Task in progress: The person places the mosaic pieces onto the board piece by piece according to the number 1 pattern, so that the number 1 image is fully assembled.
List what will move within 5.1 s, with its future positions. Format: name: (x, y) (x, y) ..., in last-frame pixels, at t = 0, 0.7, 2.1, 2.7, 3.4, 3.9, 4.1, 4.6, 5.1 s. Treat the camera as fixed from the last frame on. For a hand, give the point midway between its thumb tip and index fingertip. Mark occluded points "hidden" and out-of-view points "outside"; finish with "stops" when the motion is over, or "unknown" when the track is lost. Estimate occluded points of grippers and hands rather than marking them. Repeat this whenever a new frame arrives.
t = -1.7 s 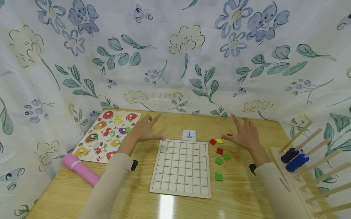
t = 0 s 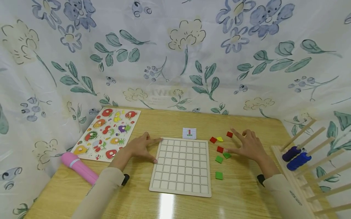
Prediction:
yellow triangular mosaic tile: (220, 139) (220, 139) (222, 141) (221, 142) (222, 142) (216, 143) (211, 145) (201, 147) (192, 148)
right hand: (226, 140) (221, 139) (219, 142) (218, 141) (221, 144) (214, 146) (209, 147) (199, 149) (190, 149)

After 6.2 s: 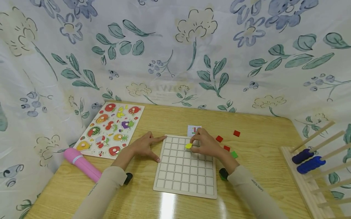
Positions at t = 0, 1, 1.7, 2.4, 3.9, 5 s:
yellow triangular mosaic tile: (189, 146) (182, 146) stops
right hand: (187, 148) (180, 148) (180, 147) (180, 148) (179, 147) (219, 140)

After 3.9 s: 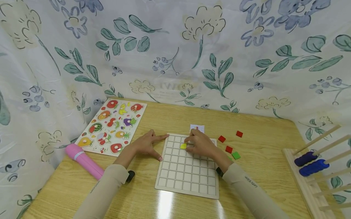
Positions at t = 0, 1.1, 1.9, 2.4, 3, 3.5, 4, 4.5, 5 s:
red square mosaic tile: (240, 134) hidden (240, 133) (240, 134) (239, 134) (238, 136) (231, 139) (220, 143) (210, 144)
right hand: (182, 146) (222, 140) (236, 135) (237, 134) (237, 135) (236, 137) (226, 141) (216, 145) (206, 146)

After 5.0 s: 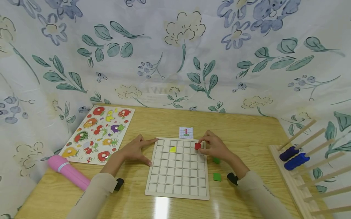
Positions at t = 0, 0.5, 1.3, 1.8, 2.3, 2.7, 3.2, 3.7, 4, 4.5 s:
red square mosaic tile: (198, 146) (190, 148) (181, 149) stops
right hand: (194, 148) (186, 150) (178, 151) (177, 151) (176, 151) (180, 144) (189, 144) (200, 141) (203, 141) (206, 140)

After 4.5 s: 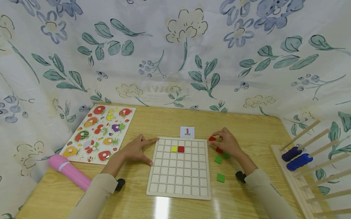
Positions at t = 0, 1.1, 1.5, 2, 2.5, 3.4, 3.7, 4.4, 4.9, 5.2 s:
red square mosaic tile: (212, 139) (212, 139) (212, 139) (213, 140) (207, 144) (195, 148) (191, 150) (183, 154) (181, 155) (180, 155)
right hand: (207, 140) (209, 140) (210, 141) (210, 142) (202, 146) (191, 151) (188, 152) (180, 156) (177, 157) (177, 157)

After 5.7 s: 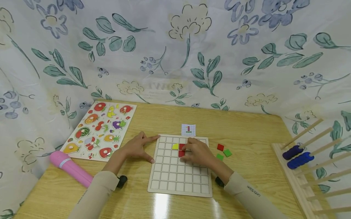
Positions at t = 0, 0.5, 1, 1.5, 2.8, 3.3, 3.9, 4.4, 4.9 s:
right hand: (178, 156) (183, 158) (190, 157) (194, 155) (211, 146) (214, 145) (216, 148) stops

